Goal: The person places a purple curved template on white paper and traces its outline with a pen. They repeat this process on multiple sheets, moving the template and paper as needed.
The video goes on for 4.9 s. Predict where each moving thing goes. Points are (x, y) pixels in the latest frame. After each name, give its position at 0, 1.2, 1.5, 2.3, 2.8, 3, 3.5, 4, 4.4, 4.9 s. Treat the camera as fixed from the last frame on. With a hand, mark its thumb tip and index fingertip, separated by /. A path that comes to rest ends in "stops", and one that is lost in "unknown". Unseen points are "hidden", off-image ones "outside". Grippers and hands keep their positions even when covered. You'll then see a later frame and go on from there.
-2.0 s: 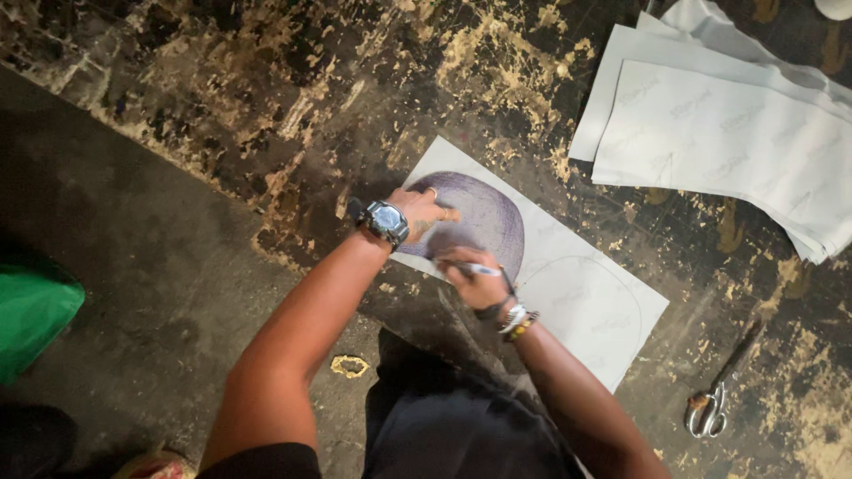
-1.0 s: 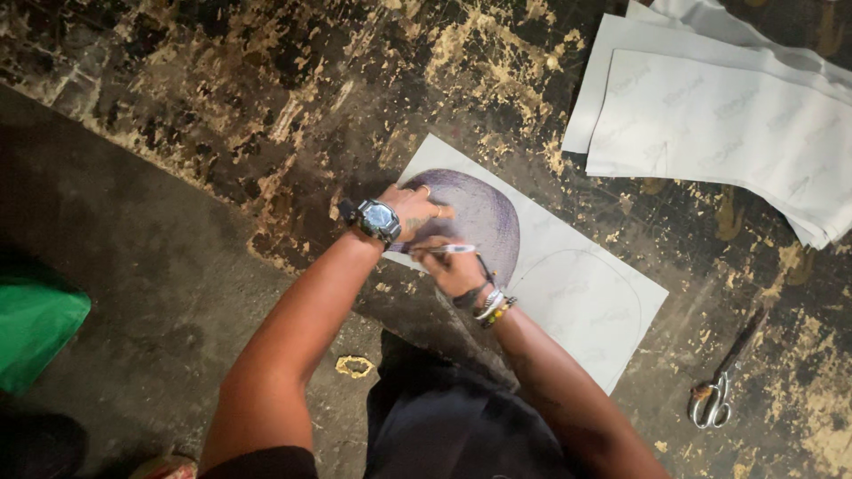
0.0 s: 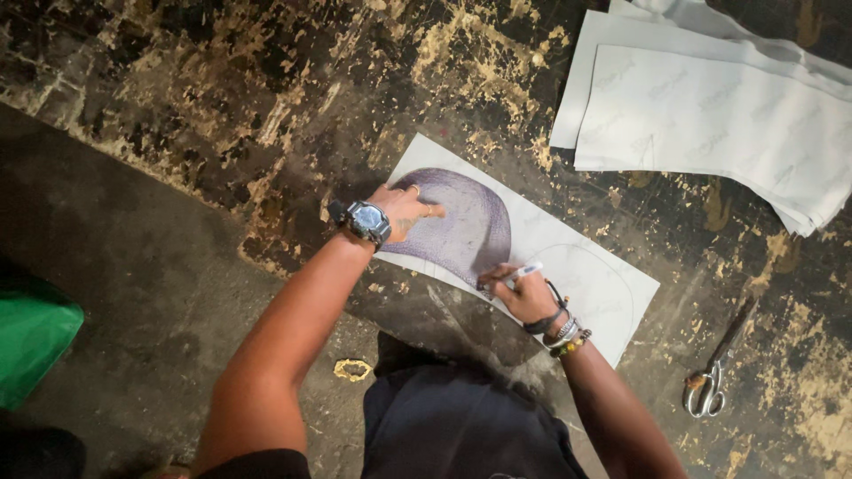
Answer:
purple curved template: (451, 224) (451, 224) (451, 224) (451, 224) (451, 224) (451, 224) (502, 321) (503, 344) (589, 334) (581, 336)
white pen: (515, 274) (525, 280) (534, 257) (476, 172) (392, 235) (442, 216) (566, 288) (561, 334) (646, 366) (626, 366)
white paper sheet: (523, 257) (523, 257) (523, 257) (523, 257) (523, 257) (523, 257) (523, 257) (528, 271) (420, 137) (319, 44)
left hand: (398, 224)/(444, 214) (393, 223)/(440, 214) (393, 224)/(439, 213) (476, 247)/(450, 209) (469, 245)/(442, 202) (468, 245)/(419, 200) (458, 248)/(411, 213) (442, 206)/(425, 194) (326, 35)/outside outside
right hand: (496, 282)/(482, 277) (506, 289)/(496, 286) (513, 266)/(506, 267) (467, 182)/(469, 169) (384, 236)/(384, 227) (420, 211)/(414, 205) (551, 282)/(563, 260) (543, 328)/(554, 310) (627, 342)/(649, 337) (617, 345)/(638, 343)

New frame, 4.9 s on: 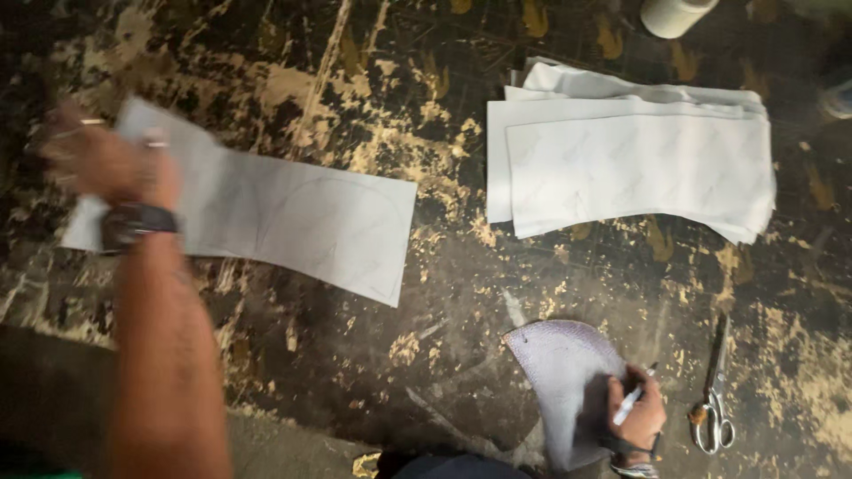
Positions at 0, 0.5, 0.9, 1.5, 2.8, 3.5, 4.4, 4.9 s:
purple curved template: (572, 382) (557, 392) (568, 393) (747, 405) (765, 403) (742, 391) (599, 332) (461, 353)
white pen: (631, 398) (601, 406) (607, 398) (771, 402) (761, 442) (765, 405) (654, 322) (514, 352)
white paper sheet: (253, 210) (272, 228) stops
white paper sheet: (639, 165) (662, 168) (669, 171) (562, 264) (562, 368) (537, 360) stops
left hand: (160, 137)/(124, 117) (549, 212)/(512, 187) (528, 207)/(522, 202) (420, 353)/(412, 338) (406, 363)/(385, 350) (427, 402)/(411, 391) (445, 415)/(430, 404) (486, 371)/(450, 339)
right hand: (614, 378)/(633, 369) (597, 386)/(612, 379) (597, 383)/(612, 375) (749, 382)/(783, 384) (715, 416)/(759, 418) (714, 407)/(779, 387) (641, 303)/(644, 283) (500, 367)/(504, 330)

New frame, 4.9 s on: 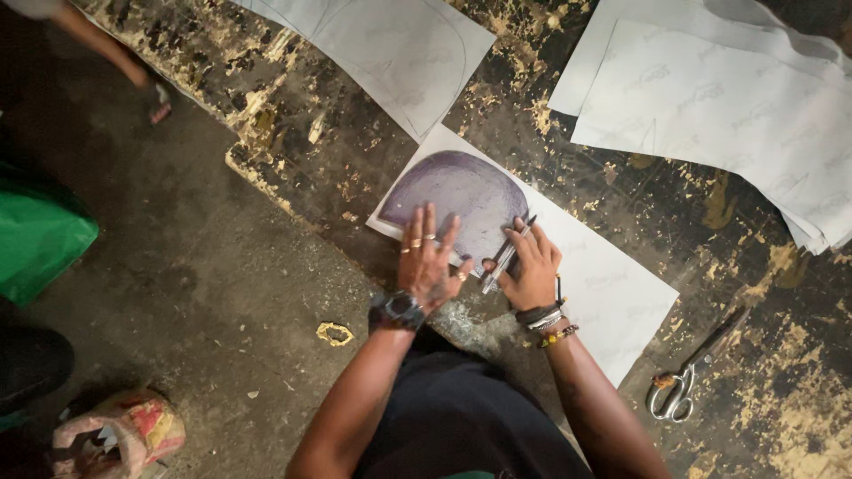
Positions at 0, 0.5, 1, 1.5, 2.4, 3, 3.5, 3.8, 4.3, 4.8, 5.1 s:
purple curved template: (457, 206) (451, 211) (451, 209) (451, 211) (455, 210) (466, 221) stops
white pen: (507, 255) (512, 256) (514, 254) (515, 254) (516, 253) (518, 252) (423, 194) (411, 201) (415, 194) (532, 165) (560, 245)
left hand: (471, 261)/(453, 212) (483, 258)/(464, 210) (481, 255)/(463, 208) (483, 255)/(464, 208) (484, 258)/(466, 213) (486, 258)/(468, 213) (487, 268)/(467, 222) (485, 267)/(470, 226) (490, 269)/(472, 224) (496, 271)/(474, 222) (496, 273)/(472, 223)
right hand: (486, 262)/(508, 230) (491, 266)/(512, 232) (492, 261)/(511, 231) (494, 260)/(512, 231) (497, 261)/(512, 232) (505, 257)/(515, 230) (404, 216)/(405, 214) (392, 224)/(397, 227) (401, 212)/(399, 211) (504, 171)/(515, 171) (537, 234)/(544, 233)

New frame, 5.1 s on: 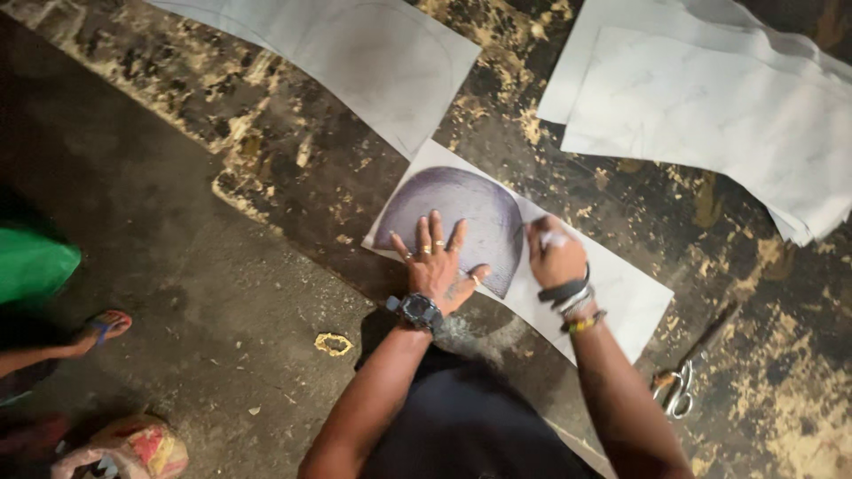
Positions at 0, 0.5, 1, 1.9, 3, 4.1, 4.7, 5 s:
white pen: (550, 239) (565, 293) (547, 284) (467, 176) (527, 273) (443, 269) (503, 270) (457, 262)
left hand: (486, 268)/(462, 218) (491, 270)/(465, 220) (494, 272)/(469, 221) (497, 273)/(471, 225) (443, 237)/(472, 227) (447, 226)/(465, 222) (444, 215)/(468, 218) (439, 222)/(464, 219)
right hand: (527, 228)/(534, 227) (534, 293)/(533, 294) (525, 295)/(527, 293) (471, 182)/(478, 175) (491, 269)/(492, 269) (420, 268)/(416, 259) (483, 271)/(480, 269) (435, 265)/(429, 257)

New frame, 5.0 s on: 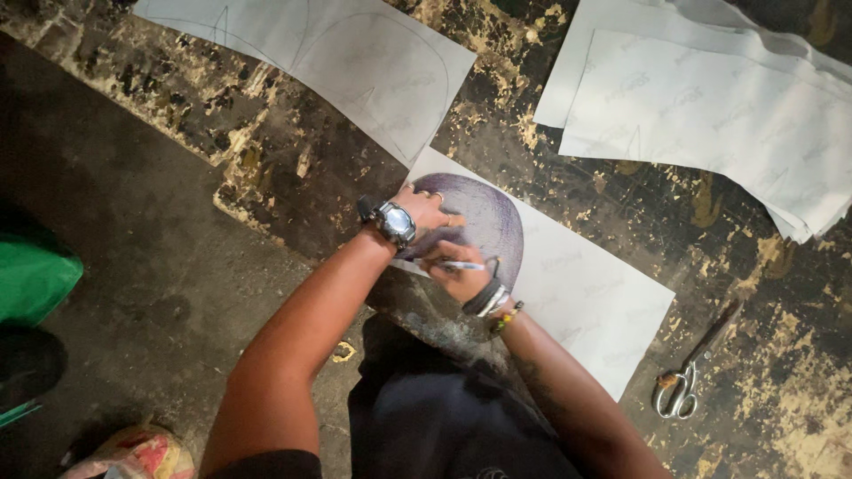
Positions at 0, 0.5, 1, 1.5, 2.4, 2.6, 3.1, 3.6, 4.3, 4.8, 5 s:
purple curved template: (469, 229) (469, 229) (469, 229) (469, 229) (469, 229) (469, 229) (469, 229) (516, 335) (567, 304) stops
white pen: (454, 265) (422, 274) (486, 267) (484, 270) (536, 295) (526, 289) (552, 295) (563, 339) (617, 327) stops
white paper sheet: (532, 259) (532, 259) (532, 259) (532, 259) (532, 259) (532, 259) (532, 259) (532, 259) (515, 270) (502, 252) (502, 252)
left hand: (436, 226)/(460, 222) (436, 226)/(460, 223) (425, 221)/(462, 220) (427, 219)/(461, 219) (420, 217)/(459, 219) (416, 218)/(459, 218) (417, 237)/(460, 220) (474, 299)/(461, 268) (393, 240)/(365, 225) (494, 311)/(480, 274) (491, 311)/(484, 277)
right hand: (433, 268)/(426, 261) (396, 276)/(392, 265) (461, 269)/(454, 262) (463, 270)/(459, 264) (509, 299)/(517, 298) (504, 296)/(510, 295) (529, 292)/(532, 296) (531, 335)/(557, 302) (587, 318)/(612, 301) (584, 324)/(605, 298) (584, 325)/(607, 299)

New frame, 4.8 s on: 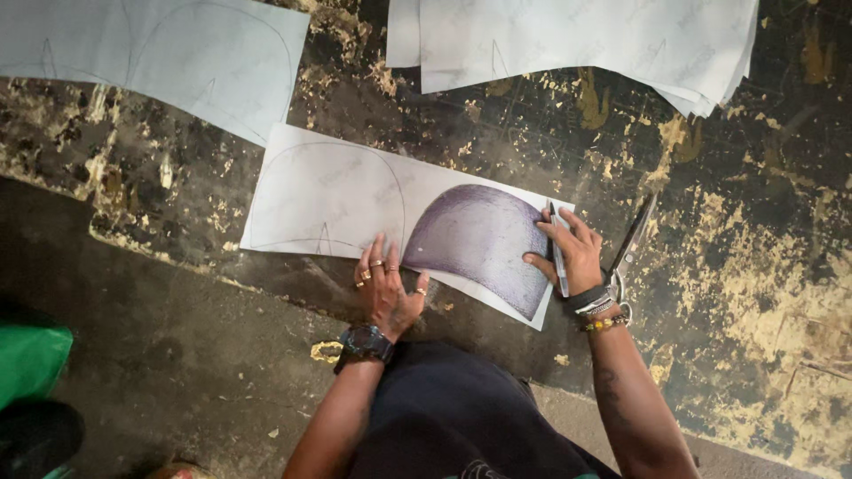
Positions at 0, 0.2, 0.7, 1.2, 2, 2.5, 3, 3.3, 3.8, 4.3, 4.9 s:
white pen: (556, 250) (558, 251) (560, 252) (561, 252) (641, 245) (441, 242) (428, 238) (476, 187) (583, 234) (559, 355) (492, 283)
left hand: (425, 273)/(397, 240) (423, 274)/(402, 242) (421, 267)/(391, 239) (459, 278)/(440, 242) (514, 288)/(505, 237) (498, 271)/(501, 234) (507, 277)/(503, 234) (514, 290)/(504, 238) (516, 287)/(506, 235) (520, 288)/(509, 237) (509, 237)/(518, 237)
right hand: (525, 259)/(540, 225) (526, 260)/(542, 226) (527, 261)/(543, 229) (528, 260)/(544, 229) (596, 231)/(591, 218) (417, 259)/(418, 253) (409, 256)/(409, 250) (446, 200)/(447, 197) (554, 221)/(558, 221) (536, 337)/(537, 334) (458, 282)/(456, 272)

